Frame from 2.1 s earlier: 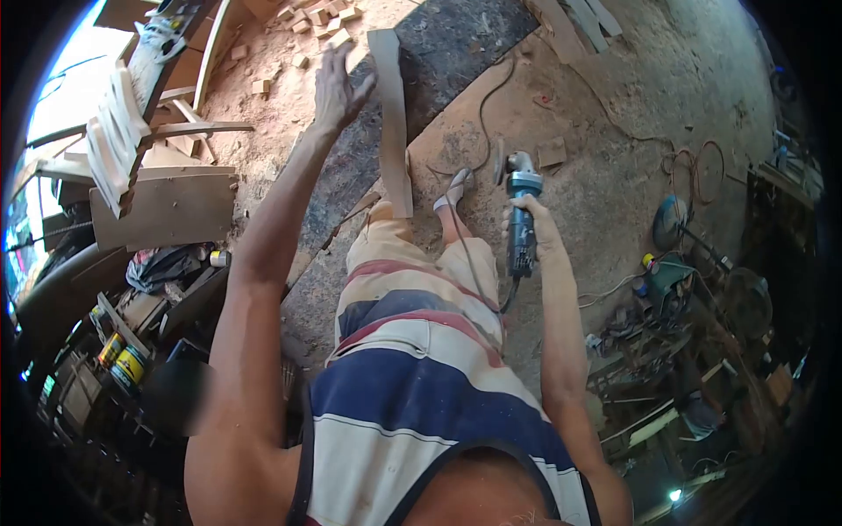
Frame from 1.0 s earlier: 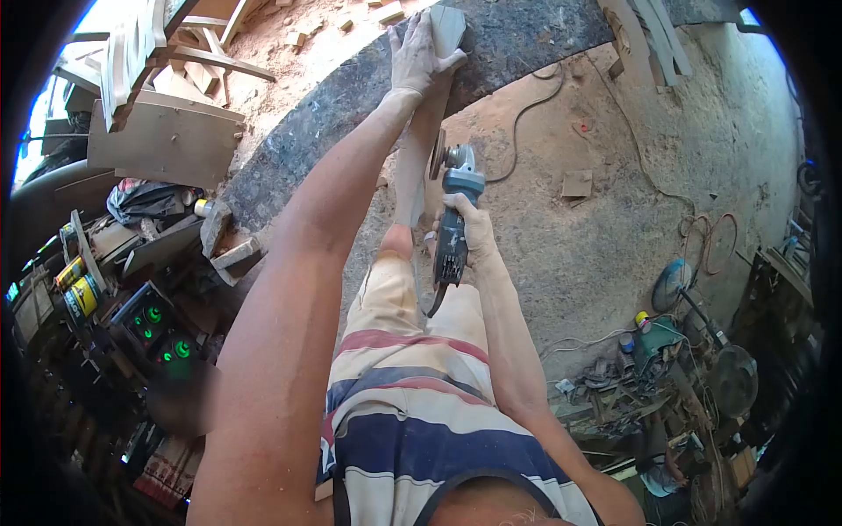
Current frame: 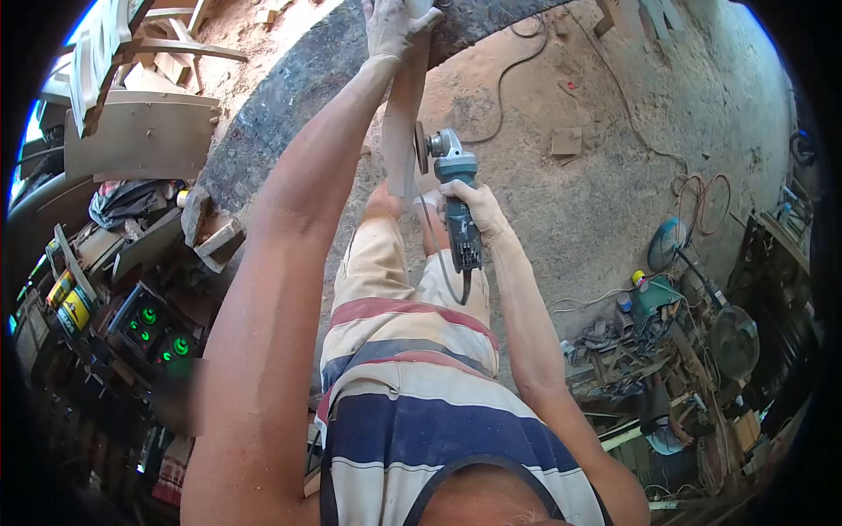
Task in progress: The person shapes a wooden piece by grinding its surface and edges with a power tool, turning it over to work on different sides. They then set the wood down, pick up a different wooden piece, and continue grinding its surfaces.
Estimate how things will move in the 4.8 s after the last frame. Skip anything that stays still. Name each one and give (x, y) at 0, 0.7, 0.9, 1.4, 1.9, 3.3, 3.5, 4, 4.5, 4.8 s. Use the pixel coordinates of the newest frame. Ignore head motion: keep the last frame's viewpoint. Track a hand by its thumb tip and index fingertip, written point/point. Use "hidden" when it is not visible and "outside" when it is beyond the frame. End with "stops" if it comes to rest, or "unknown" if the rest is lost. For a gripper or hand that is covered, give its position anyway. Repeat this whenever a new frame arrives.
curved wooden piece: (404, 103) (406, 98) (405, 100) (406, 97) (401, 103) (412, 91) (416, 83) (409, 94) stops
teal angle grinder: (458, 188) (454, 178) (456, 187) (466, 192) (460, 190) (466, 200) (468, 192) (452, 175) (470, 189) (454, 160)
right hand: (446, 185)/(448, 192) (441, 176)/(439, 188) (443, 186)/(443, 193) (455, 190)/(453, 196) (448, 191)/(447, 196) (452, 198)/(451, 203) (452, 189)/(451, 200) (439, 171)/(437, 181) (460, 189)/(461, 196) (442, 154)/(438, 166)

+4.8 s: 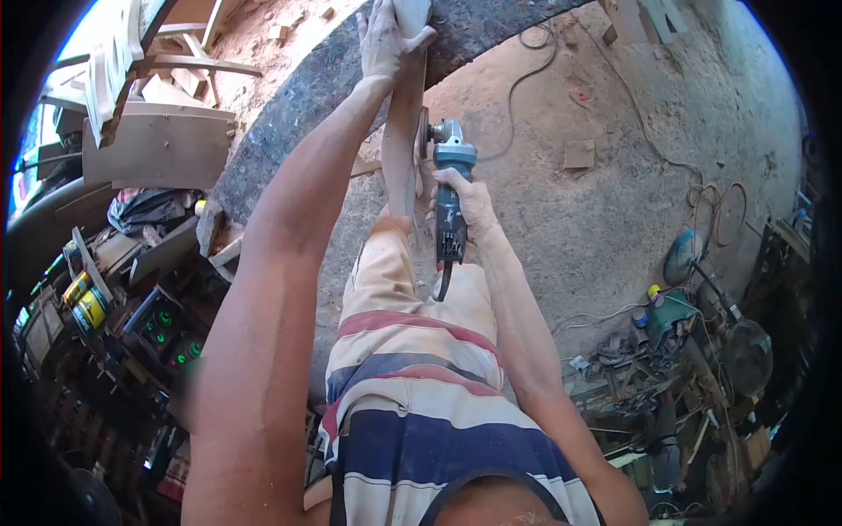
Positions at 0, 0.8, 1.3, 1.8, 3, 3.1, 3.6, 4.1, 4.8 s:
curved wooden piece: (404, 112) (403, 108) (406, 100) (353, 75) (266, 67) (271, 69) (262, 58) (245, 68) (254, 57)
teal angle grinder: (453, 179) (482, 216) (558, 240) (563, 183) outside outside (467, 16) (320, 92) (412, 51)
left hand: (436, 30)/outside (435, 32)/outside (442, 43)/(401, 5) (361, 77)/(374, 52) (198, 136)/(210, 134) (196, 137)/(211, 138) (205, 129)/(193, 115) (202, 129)/(192, 99) (200, 122)/(191, 95)
right hand: (440, 173)/(438, 185) (465, 218)/(468, 224) (541, 237)/(545, 240) (537, 173)/(547, 183) (449, 2)/outside outside (428, 33)/(464, 23) (276, 128)/(341, 87) (370, 76)/(435, 43)

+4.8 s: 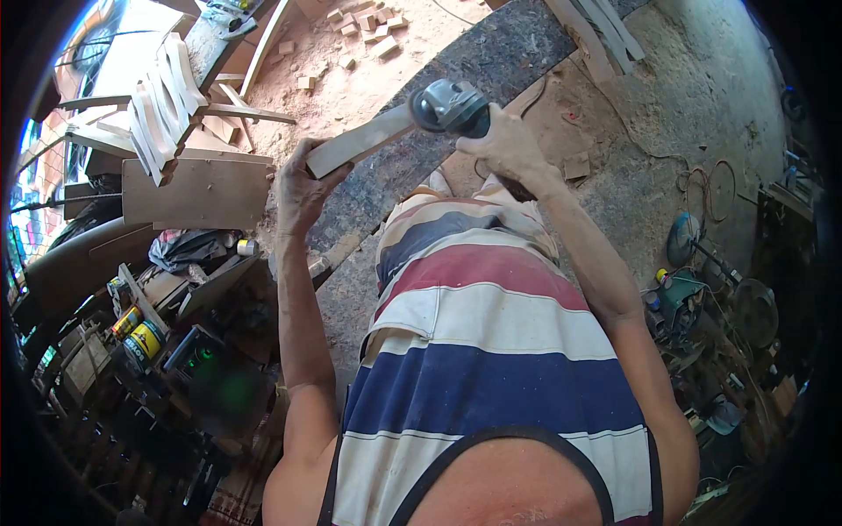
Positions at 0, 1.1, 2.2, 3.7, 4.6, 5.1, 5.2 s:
teal angle grinder: (479, 128) (484, 127) (436, 146) (483, 115) (469, 131) (462, 131) (473, 123)
right hand: (461, 145)/(488, 120) (466, 146)/(489, 124) (425, 169)/(442, 138) (465, 132)/(488, 113) (453, 153)/(476, 127) (450, 155)/(472, 126) (460, 143)/(483, 117)

